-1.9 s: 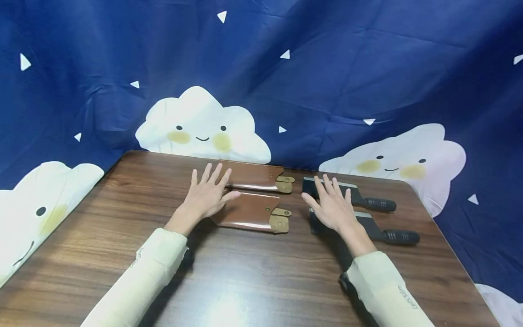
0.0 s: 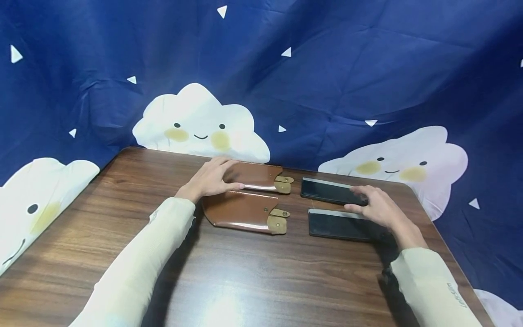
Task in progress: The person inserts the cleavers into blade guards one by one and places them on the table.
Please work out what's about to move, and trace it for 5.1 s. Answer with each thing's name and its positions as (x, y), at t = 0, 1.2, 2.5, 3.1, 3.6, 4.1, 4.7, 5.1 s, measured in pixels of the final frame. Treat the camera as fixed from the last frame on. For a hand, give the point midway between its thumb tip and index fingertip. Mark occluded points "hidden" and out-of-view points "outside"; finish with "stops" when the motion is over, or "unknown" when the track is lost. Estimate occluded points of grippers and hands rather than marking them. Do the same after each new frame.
black cleaver: (345, 194) (344, 193) (343, 193) (342, 186) stops
left hand: (247, 173) (256, 176) (256, 179) (258, 180) (257, 179) (259, 175) (258, 179) (259, 179)
right hand: (352, 197) (366, 207) (367, 208) (365, 199) (363, 195) (363, 192) (360, 195) (359, 194)

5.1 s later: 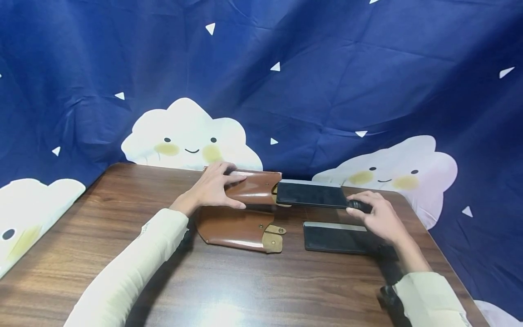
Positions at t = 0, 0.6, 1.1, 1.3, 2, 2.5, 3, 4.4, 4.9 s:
brown leather blade guard: (244, 188) (245, 188) (244, 189) (244, 189) (246, 190) (247, 191) (251, 192) (254, 193) (256, 192)
black cleaver: (330, 197) (324, 196) (321, 196) (320, 195) (316, 196) (312, 196) (308, 198) (300, 198) (297, 198)
left hand: (251, 191) (252, 191) (251, 192) (251, 192) (253, 193) (254, 194) (258, 194) (261, 196) (263, 195)
right hand: (352, 204) (350, 202) (346, 203) (346, 202) (342, 202) (337, 203) (333, 203) (322, 203) (317, 202)

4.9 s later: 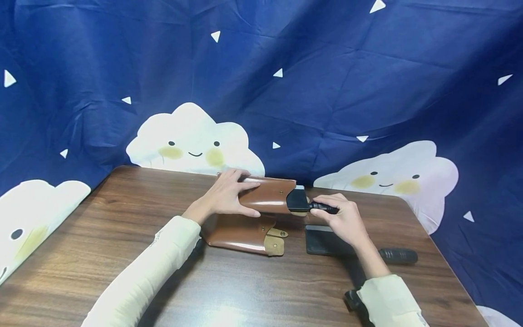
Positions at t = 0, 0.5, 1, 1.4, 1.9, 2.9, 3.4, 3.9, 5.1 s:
black cleaver: (299, 201) (299, 202) (302, 203) (302, 202) (296, 199) (294, 194) (291, 195) (290, 196) (287, 197)
right hand: (319, 205) (315, 204) (304, 202) (302, 200) (295, 197) (293, 194) (289, 196) stops

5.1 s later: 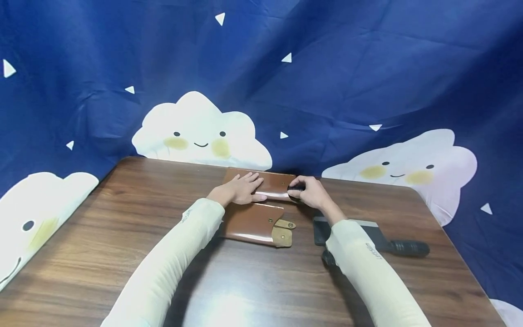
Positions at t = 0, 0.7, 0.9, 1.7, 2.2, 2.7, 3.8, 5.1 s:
brown leather blade guard: (250, 223) (250, 223) (250, 223) (250, 223) (250, 223) (250, 223) (252, 219) (256, 207)
right hand: (295, 189) (308, 184) (314, 188) (334, 205) (359, 218) (380, 225) (392, 243) (393, 243)

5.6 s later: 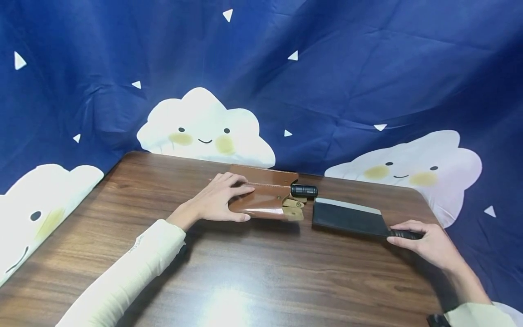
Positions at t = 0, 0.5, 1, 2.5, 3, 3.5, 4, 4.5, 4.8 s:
black cleaver: (369, 223) (363, 219) (361, 214) (344, 213) (337, 211) (333, 211) (329, 211) (324, 210) (322, 210)
right hand: (393, 234) (388, 228) (386, 223) (369, 221) (361, 219) (356, 220) (353, 220) (348, 218) (345, 216)

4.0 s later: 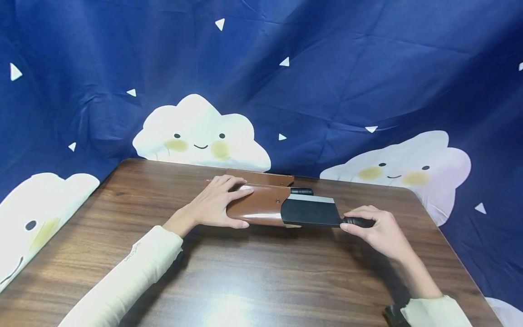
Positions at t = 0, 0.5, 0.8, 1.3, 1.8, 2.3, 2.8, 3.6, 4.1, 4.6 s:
black cleaver: (323, 212) (317, 211) (315, 211) (310, 212) (305, 211) (301, 211) (299, 210) (295, 208) (294, 207) (294, 212)
right hand: (348, 220) (343, 219) (340, 217) (333, 217) (328, 216) (322, 217) (317, 216) (311, 211) (309, 212) (309, 217)

